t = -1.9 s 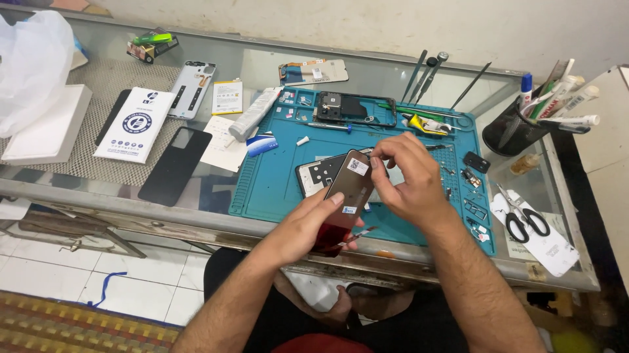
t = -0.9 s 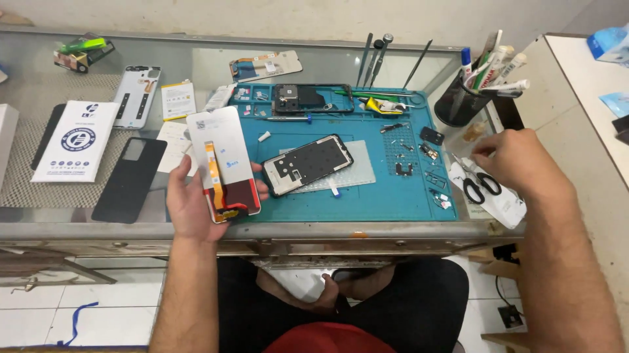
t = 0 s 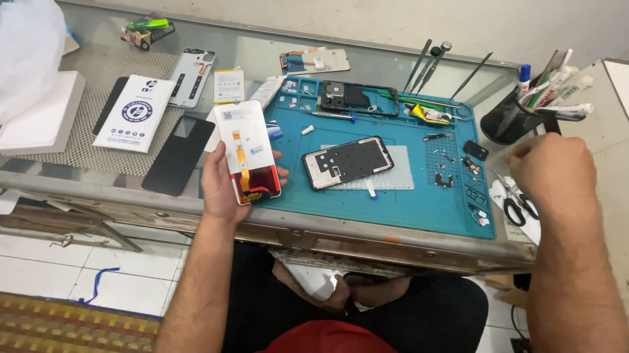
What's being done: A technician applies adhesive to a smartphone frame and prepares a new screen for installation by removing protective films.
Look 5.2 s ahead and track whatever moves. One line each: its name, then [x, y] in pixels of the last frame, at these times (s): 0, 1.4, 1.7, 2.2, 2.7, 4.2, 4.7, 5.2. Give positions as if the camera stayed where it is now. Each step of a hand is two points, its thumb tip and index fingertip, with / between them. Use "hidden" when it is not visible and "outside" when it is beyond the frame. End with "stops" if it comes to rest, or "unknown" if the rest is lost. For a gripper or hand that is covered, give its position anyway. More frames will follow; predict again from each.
replacement phone screen with orange flex cable: [248, 152] [226, 207] [230, 197] [266, 186] [327, 180] [394, 123] stops
yellow glue tube: [430, 115] [430, 115] [430, 112] [429, 107] [501, 118] [516, 92] [512, 96] [498, 106]
left hand: [223, 144]/[261, 132] [208, 196]/[239, 188] [216, 186]/[243, 178] [256, 187]/[270, 165] [334, 183]/[335, 161] [402, 126]/[405, 108] stops
right hand: [513, 160]/[517, 160] [271, 116]/[258, 100] [393, 92]/[391, 82] [433, 112]/[432, 103] [498, 124]/[525, 99] [505, 83]/[498, 70] [498, 88]/[494, 83] [485, 95]/[486, 91]

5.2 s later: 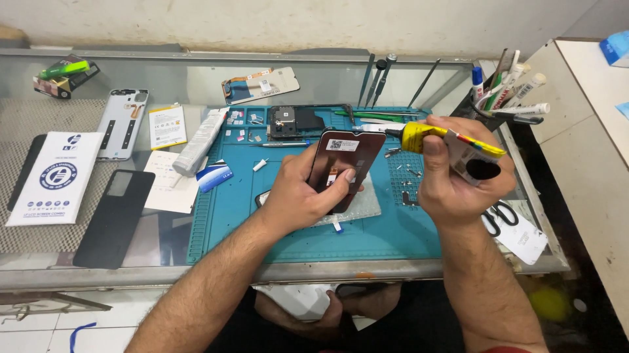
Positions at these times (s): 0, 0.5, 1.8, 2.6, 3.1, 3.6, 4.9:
yellow glue tube: [448, 144] [440, 144] [429, 148] [431, 146] [434, 144] [437, 142] [440, 143]
left hand: [350, 174]/[351, 151] [350, 174]/[349, 150] [354, 168]/[350, 168] [356, 167]/[351, 168] [356, 167]/[352, 167] [352, 167]/[351, 165] [348, 171]/[345, 163]
right hand: [432, 134]/[434, 125] [423, 135]/[424, 125] [409, 134]/[416, 123] [412, 136]/[419, 124] [415, 132]/[423, 120] stops

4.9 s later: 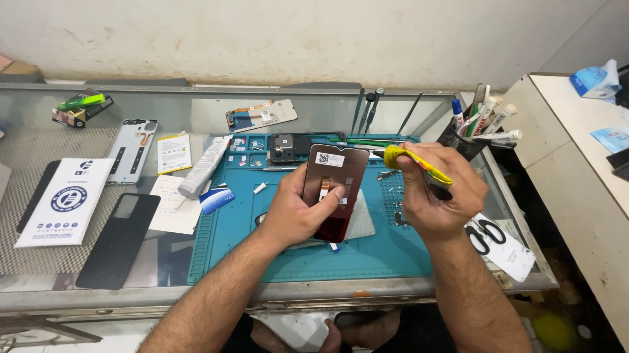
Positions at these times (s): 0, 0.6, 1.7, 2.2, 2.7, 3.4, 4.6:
replacement phone screen with orange flex cable: [332, 192] [329, 192] [324, 190] [320, 187] [315, 184] [305, 177] [287, 164]
yellow glue tube: [416, 163] [412, 165] [400, 171] [394, 172] [384, 176] [373, 182] [355, 191]
left hand: [341, 191]/[337, 183] [338, 188]/[336, 181] [336, 184]/[332, 177] [334, 179]/[330, 173] [326, 174]/[322, 168] [318, 165]/[313, 162] [293, 148]/[289, 145]
right hand: [400, 155]/[407, 147] [397, 158]/[403, 148] [387, 161]/[393, 154] [380, 163]/[387, 154] [371, 165]/[377, 157] [361, 173]/[365, 164] [344, 183]/[345, 178]

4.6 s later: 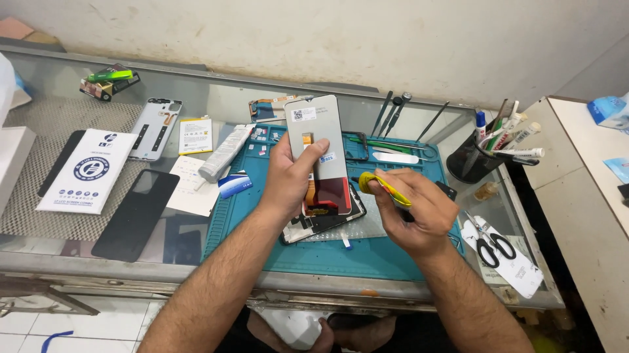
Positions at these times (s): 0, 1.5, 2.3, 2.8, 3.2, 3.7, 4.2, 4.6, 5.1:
replacement phone screen with orange flex cable: [318, 156] [300, 144] [299, 142] [299, 141] [299, 142] [298, 142] [301, 144] [326, 150] [339, 143]
yellow glue tube: [384, 188] [374, 196] [372, 197] [369, 200] [366, 201] [372, 198] [382, 190] [420, 157] [431, 201]
left hand: [326, 140]/[321, 138] [302, 127]/[298, 127] [299, 126]/[296, 124] [298, 125]/[296, 124] [299, 125]/[298, 124] [300, 126]/[297, 125] [303, 128]/[299, 127] [329, 142]/[325, 132] [349, 181]/[339, 133]
right hand: [374, 180]/[376, 175] [365, 185]/[365, 181] [364, 188]/[363, 185] [360, 190]/[358, 187] [357, 190]/[355, 187] [362, 188]/[360, 185] [369, 180]/[372, 177] [410, 147]/[409, 138] [421, 195]/[427, 179]

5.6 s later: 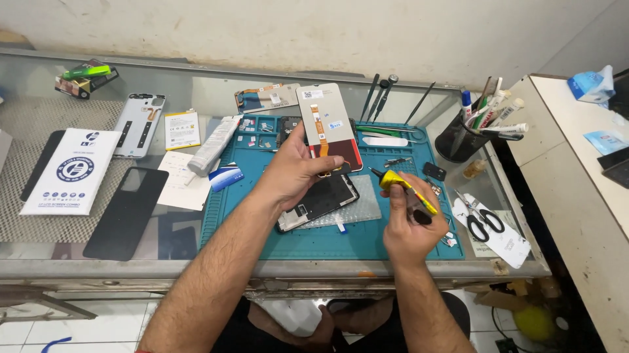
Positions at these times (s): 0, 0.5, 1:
yellow glue tube: [408, 191] [401, 197] [393, 196]
right hand: [395, 185]/[399, 174] [388, 189]/[394, 180] [382, 187]/[390, 178]

